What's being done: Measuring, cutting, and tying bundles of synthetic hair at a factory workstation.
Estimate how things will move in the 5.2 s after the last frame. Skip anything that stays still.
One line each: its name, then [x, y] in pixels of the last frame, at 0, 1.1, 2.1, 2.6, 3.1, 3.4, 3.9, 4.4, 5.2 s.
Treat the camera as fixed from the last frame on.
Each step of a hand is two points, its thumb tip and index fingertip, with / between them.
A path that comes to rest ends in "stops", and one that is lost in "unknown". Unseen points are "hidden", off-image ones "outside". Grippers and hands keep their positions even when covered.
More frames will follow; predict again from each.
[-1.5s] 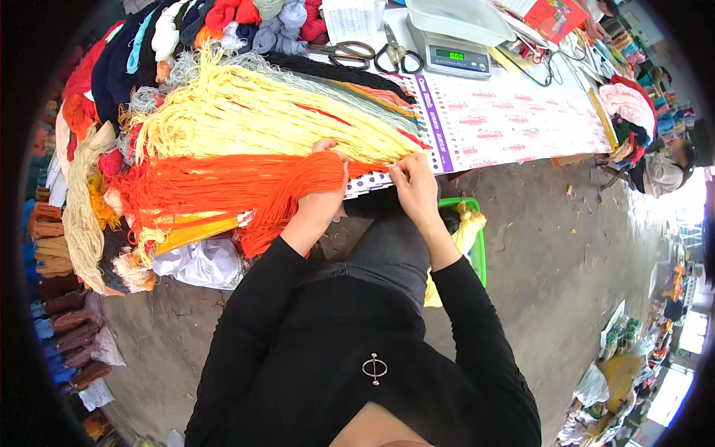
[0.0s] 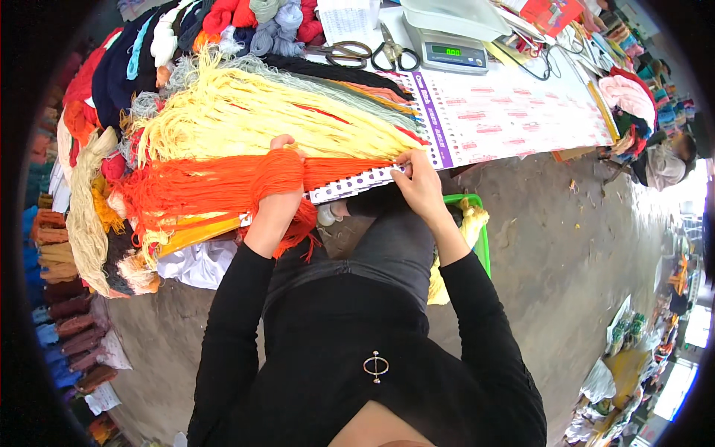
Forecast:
orange yarn bundle: [279, 184] [316, 212] [318, 215] [261, 245] [155, 277] [302, 207] [326, 185] [326, 183] [310, 184]
thin bunch of orange strands: hidden [366, 215] [369, 223] [444, 200] [530, 209] [514, 195] [412, 157] [410, 162] [377, 157]
left hand: [300, 159]/[299, 149] [329, 174]/[366, 175] [330, 177]/[364, 180] [168, 207]/[177, 220] [75, 261]/[74, 221] [348, 150]/[370, 148] [415, 159]/[409, 164] [412, 158]/[414, 166] [331, 150]/[337, 156]
right hand: [396, 172]/[404, 160] [386, 209]/[381, 222] [391, 209]/[383, 223] [529, 187]/[516, 184] [588, 173]/[584, 167] [442, 160]/[439, 153] [420, 158]/[419, 154] [415, 158]/[417, 158] [406, 172]/[416, 158]

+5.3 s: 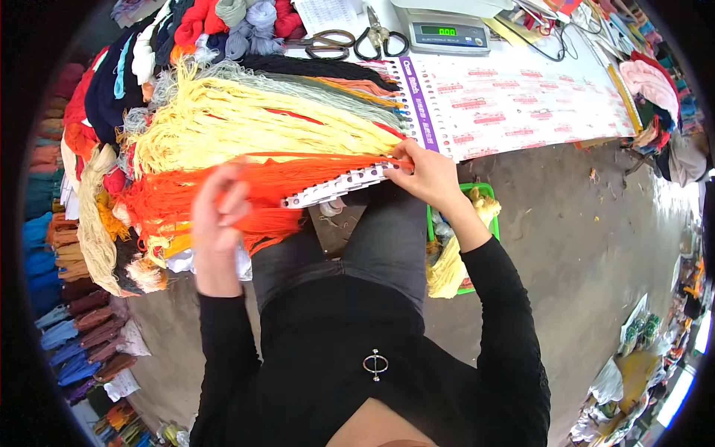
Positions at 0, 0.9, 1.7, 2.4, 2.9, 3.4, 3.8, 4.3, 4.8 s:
orange yarn bundle: [259, 218] [314, 228] [297, 226] [313, 229] [253, 241] [174, 284] [289, 205] [297, 183] [309, 164]
thin bunch of orange strands: hidden hidden [344, 241] [360, 221] [439, 208] [528, 215] [468, 190] [409, 158] [392, 143]
left hand: [226, 166]/[234, 164] [319, 180]/[369, 189] [313, 184]/[359, 208] [335, 196]/[373, 199] [144, 227]/[153, 234] [74, 288]/[70, 250] [369, 152]/[390, 155] [404, 157]/[406, 162] [354, 130]/[369, 122]
right hand: [392, 172]/[404, 157] [369, 220]/[362, 224] [365, 249]/[356, 258] [362, 223]/[361, 225] [545, 195]/[534, 192] [610, 185]/[603, 177] [418, 155]/[417, 154] [413, 154]/[415, 151] [414, 156]/[420, 149]

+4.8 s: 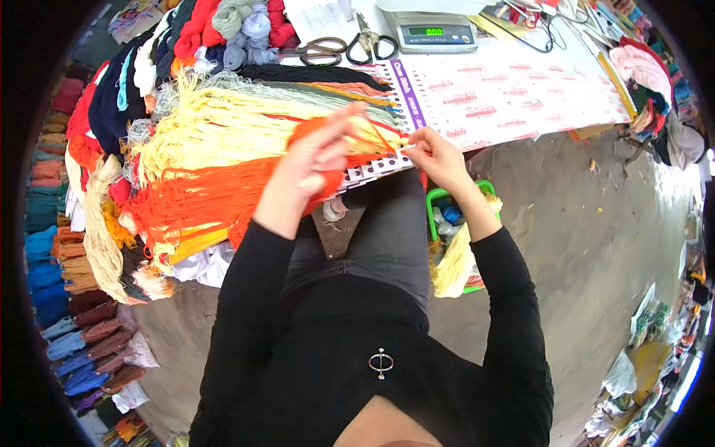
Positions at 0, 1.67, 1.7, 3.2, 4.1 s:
orange yarn bundle: [307, 162] [323, 221] [323, 221] [274, 237] [311, 192]
thin bunch of orange strands: [385, 140] [317, 159] [317, 159] hidden hidden
thin bunch of orange strands: hidden [367, 223] [368, 223] [414, 205] [467, 181]
left hand: [348, 127]/[362, 120] [312, 171]/[357, 171] [311, 171]/[356, 171] [206, 199]/[219, 232] [376, 147]/[395, 151]
right hand: [409, 152]/[415, 146] [390, 217]/[383, 225] [391, 216]/[384, 225] [491, 194]/[479, 192] [422, 148]/[420, 146]

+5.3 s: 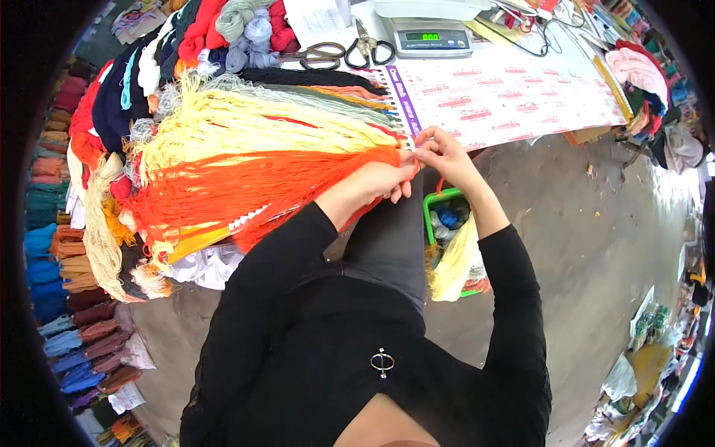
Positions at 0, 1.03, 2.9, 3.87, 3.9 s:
orange yarn bundle: [318, 184] [186, 312] [129, 68] [134, 58] [134, 58]
left hand: [408, 160]/[415, 161] [168, 242]/[210, 262] [147, 80]/[149, 78] [163, 88]/[167, 82] [166, 84]/[169, 78]
right hand: [416, 152]/[417, 143] [317, 278]/[312, 291] [411, 236]/[405, 236] [370, 252]/[369, 249] [372, 251]/[371, 248]

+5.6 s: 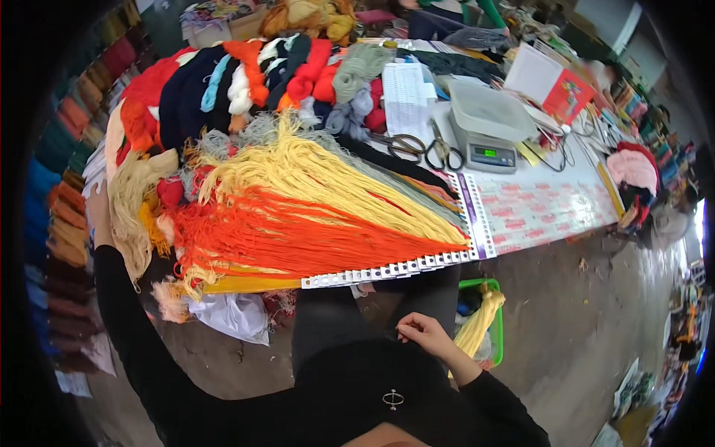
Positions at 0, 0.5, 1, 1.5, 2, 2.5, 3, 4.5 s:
large loose beige yarn hank: [132, 201] [121, 184] [76, 227] [116, 197] [256, 194] stops
thick cream yarn skein: hidden hidden [139, 181] [139, 181] [146, 164] [103, 135] [425, 140] [553, 191]
thin beige yarn skein: hidden hidden hidden hidden [115, 232] [51, 158] [277, 102] [262, 133]
left hand: [104, 180]/[97, 181] [115, 177]/[110, 183] [44, 182]/[46, 172] [98, 89]/[124, 73] [130, 181]/[124, 174] [72, 145]/[86, 128] [289, 116]/[320, 114] [264, 143]/[273, 123]
right hand: [401, 327]/[399, 327] [399, 333]/[396, 332] [390, 330]/[389, 330] [382, 326]/[380, 326] [394, 331]/[391, 330] [380, 299]/[378, 298] [453, 167]/[464, 118] [529, 214]/[536, 210]

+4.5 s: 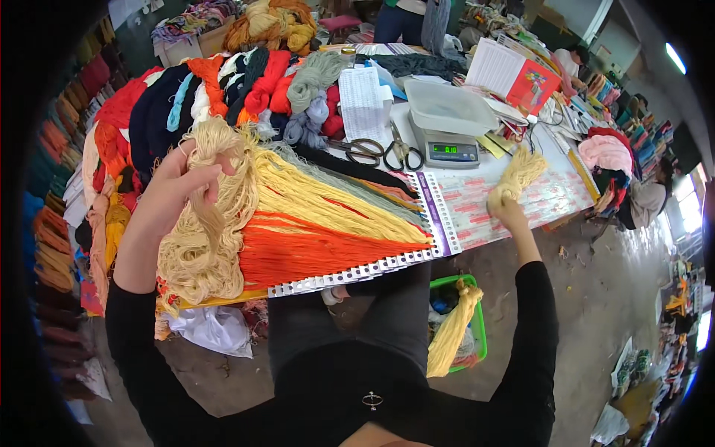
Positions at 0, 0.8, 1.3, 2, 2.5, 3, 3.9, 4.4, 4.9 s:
thick cream yarn skein: [516, 179] [524, 175] [532, 82] [441, 97] stops
thin beige yarn skein: [208, 156] [181, 201] [186, 206] [186, 206] [187, 204] [162, 214] [315, 85] [479, 29] [451, 99]
left hand: [209, 165]/[218, 146] [184, 201]/[186, 202] [200, 206]/[200, 206] [198, 211]/[198, 213] [198, 211]/[197, 208] [173, 216]/[174, 213] [238, 220]/[243, 199] [229, 209]/[237, 200] [233, 181]/[222, 171]
right hand: [495, 205]/[502, 200] [531, 190]/[530, 187] [589, 68]/[588, 57] [464, 111]/[460, 99] [481, 116]/[480, 103] [457, 124]/[452, 112] outside [484, 14]/[482, 16] [466, 110]/[463, 92]

